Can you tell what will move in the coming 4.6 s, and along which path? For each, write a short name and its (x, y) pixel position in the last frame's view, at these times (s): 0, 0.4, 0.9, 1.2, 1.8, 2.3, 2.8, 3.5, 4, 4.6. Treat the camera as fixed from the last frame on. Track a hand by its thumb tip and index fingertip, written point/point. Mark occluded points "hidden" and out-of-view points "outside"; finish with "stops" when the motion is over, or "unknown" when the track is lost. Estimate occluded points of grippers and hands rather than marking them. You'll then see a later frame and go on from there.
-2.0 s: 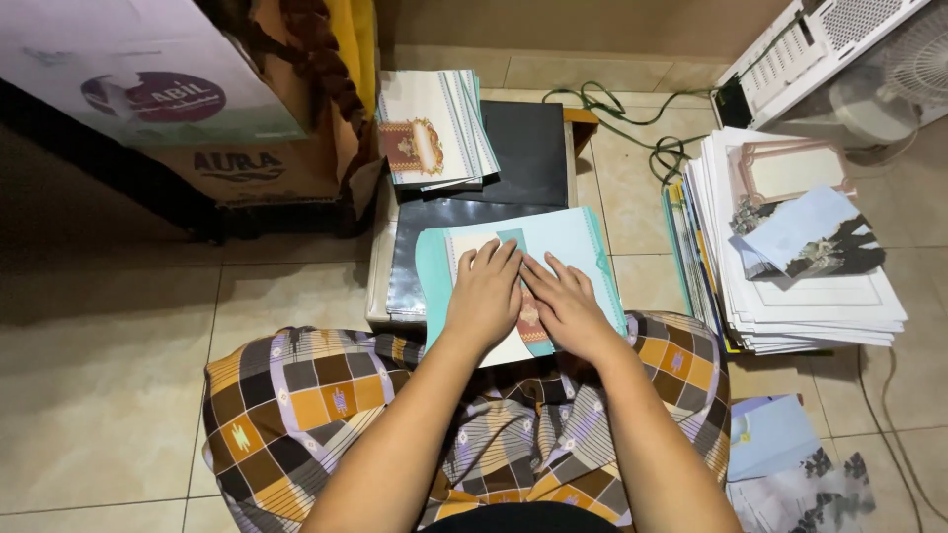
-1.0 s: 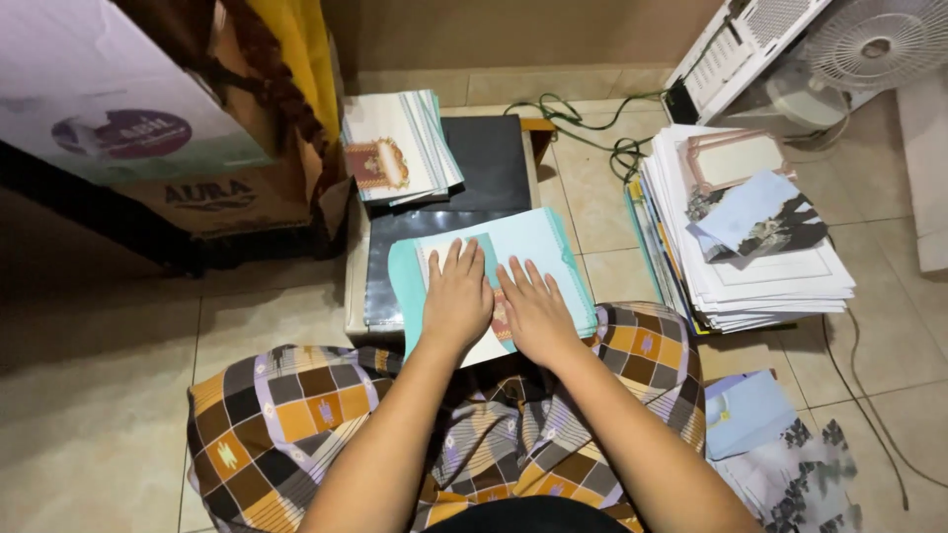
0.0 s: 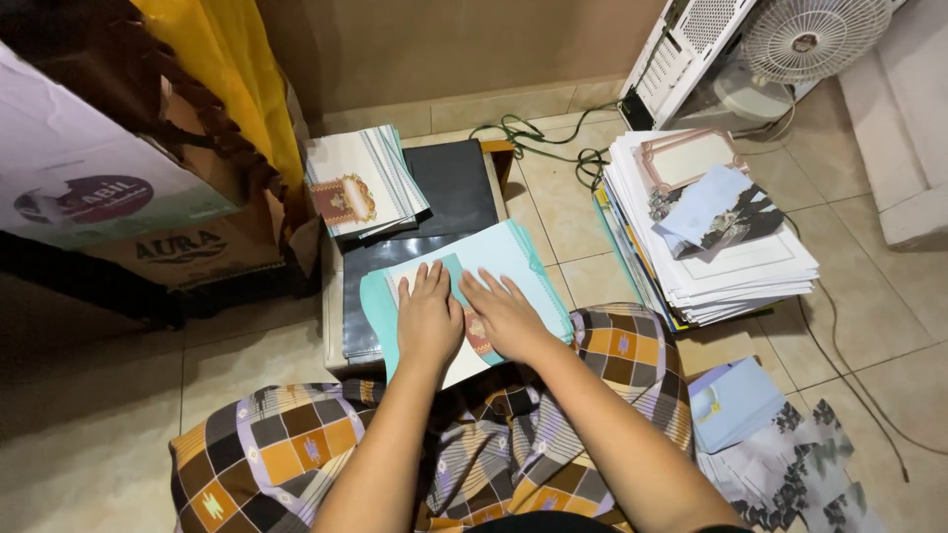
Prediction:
left hand: (450, 297)/(446, 271) (451, 300)/(446, 271) (455, 297)/(446, 267) (454, 297)/(446, 267) (471, 305)/(463, 271) (470, 306)/(466, 275) (467, 300)/(459, 268) stops

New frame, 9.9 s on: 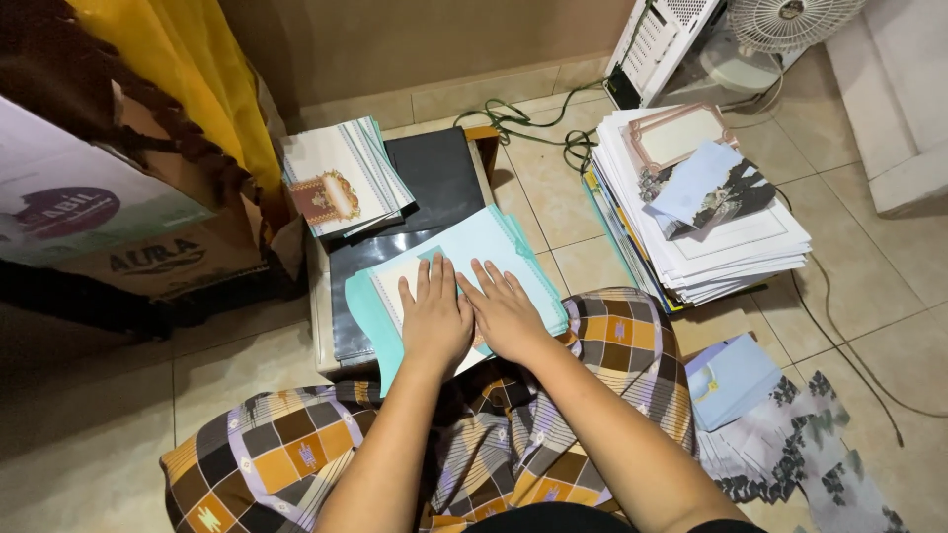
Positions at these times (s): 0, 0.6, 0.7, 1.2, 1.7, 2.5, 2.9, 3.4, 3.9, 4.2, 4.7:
left hand: (463, 299)/(448, 264) (464, 300)/(449, 266) (463, 299)/(449, 269) (460, 295)/(448, 263) (456, 294)/(443, 262) (459, 295)/(442, 264) (456, 287)/(442, 258) (472, 324)/(456, 289) (467, 312)/(449, 281) (488, 336)/(476, 301) (430, 305)/(442, 297)
right hand: (475, 304)/(456, 277) (472, 300)/(457, 273) (468, 291)/(451, 262) (481, 308)/(462, 281) (484, 315)/(465, 287) (471, 295)/(456, 267) (476, 310)/(461, 281) (460, 274)/(441, 246) (491, 314)/(456, 288) (474, 273)/(440, 250) (468, 338)/(470, 281)

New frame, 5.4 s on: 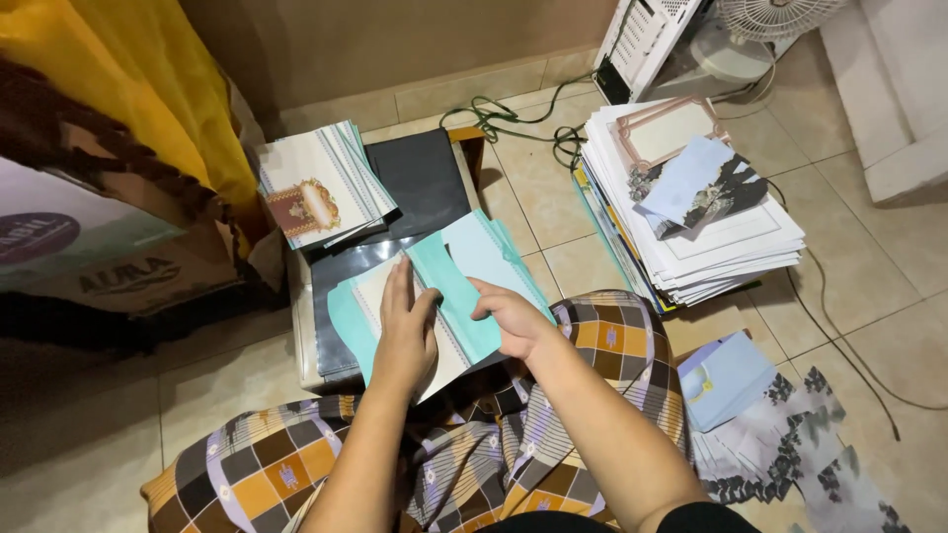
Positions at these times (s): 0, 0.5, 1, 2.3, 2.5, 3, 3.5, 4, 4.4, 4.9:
cream and teal invitation card with brown ornament: (422, 323) (414, 323) (412, 328) (405, 329) (404, 326) (407, 332) (402, 331) (408, 327) (385, 314) (400, 241)
left hand: (426, 309)/(440, 292) (435, 309)/(421, 268) (432, 309)/(422, 277) (426, 312)/(410, 278) (428, 315)/(413, 280) (433, 314)/(417, 281) (426, 321)/(413, 282) (471, 373)/(431, 303) (403, 322)/(412, 333) (419, 308)/(398, 281)
right hand: (480, 319)/(453, 282) (457, 331)/(448, 275) (463, 320)/(432, 295) (469, 329)/(442, 301) (444, 301)/(417, 270) (468, 323)/(435, 294) (469, 332)/(433, 303) (440, 285)/(412, 262) (470, 253)/(444, 255) (429, 293)/(421, 270)

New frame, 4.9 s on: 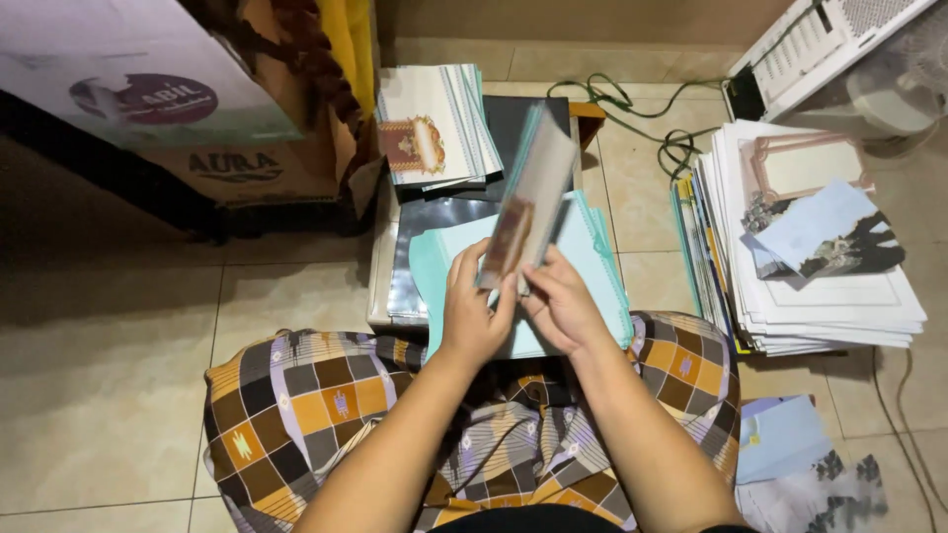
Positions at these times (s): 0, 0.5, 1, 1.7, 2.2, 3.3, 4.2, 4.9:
cream and teal invitation card with brown ornament: (529, 204) (430, 122) (436, 128) stops
pale blue and cream invitation card with teal edges: (521, 303) (521, 303) (521, 303) (521, 278) (540, 288) (513, 278) (497, 286) (497, 284)
left hand: (513, 277)/(498, 243) (495, 279)/(480, 248) (505, 279)/(469, 247) (510, 288)/(508, 256) (524, 291)/(527, 283) (489, 257)/(502, 248) (518, 272)/(506, 236) (513, 269)/(512, 236)
right hand: (524, 264)/(520, 239) (465, 160)/(472, 138) (588, 257)/(610, 236) (590, 305)/(614, 286) (562, 319)/(570, 279) (549, 339)/(550, 281) (556, 329)/(532, 292) (546, 305)/(533, 268)

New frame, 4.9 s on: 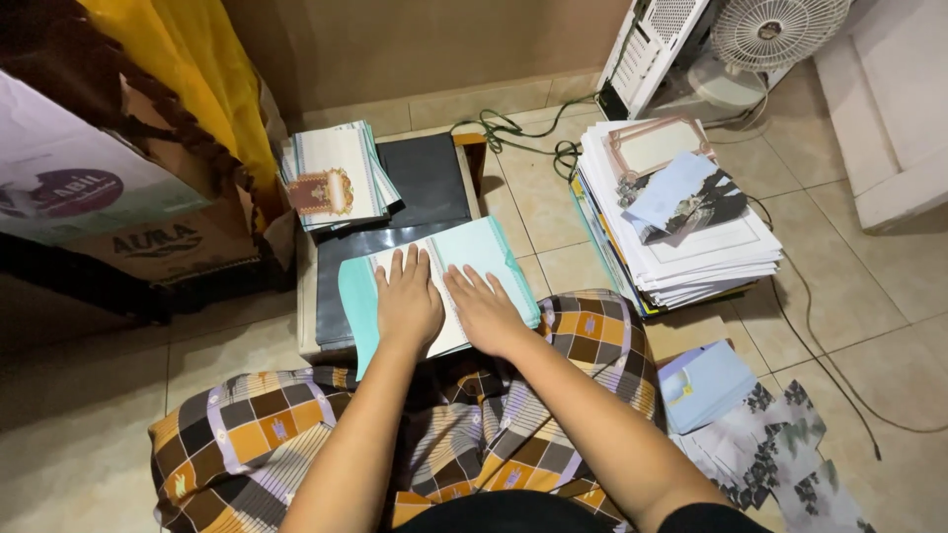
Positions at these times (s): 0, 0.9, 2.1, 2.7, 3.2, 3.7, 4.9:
right hand: (461, 305)/(446, 276) (448, 273)/(424, 247) (452, 280)/(444, 253) (456, 290)/(447, 262) (453, 281)/(445, 255) (459, 302)/(436, 277) (446, 276)/(437, 248)

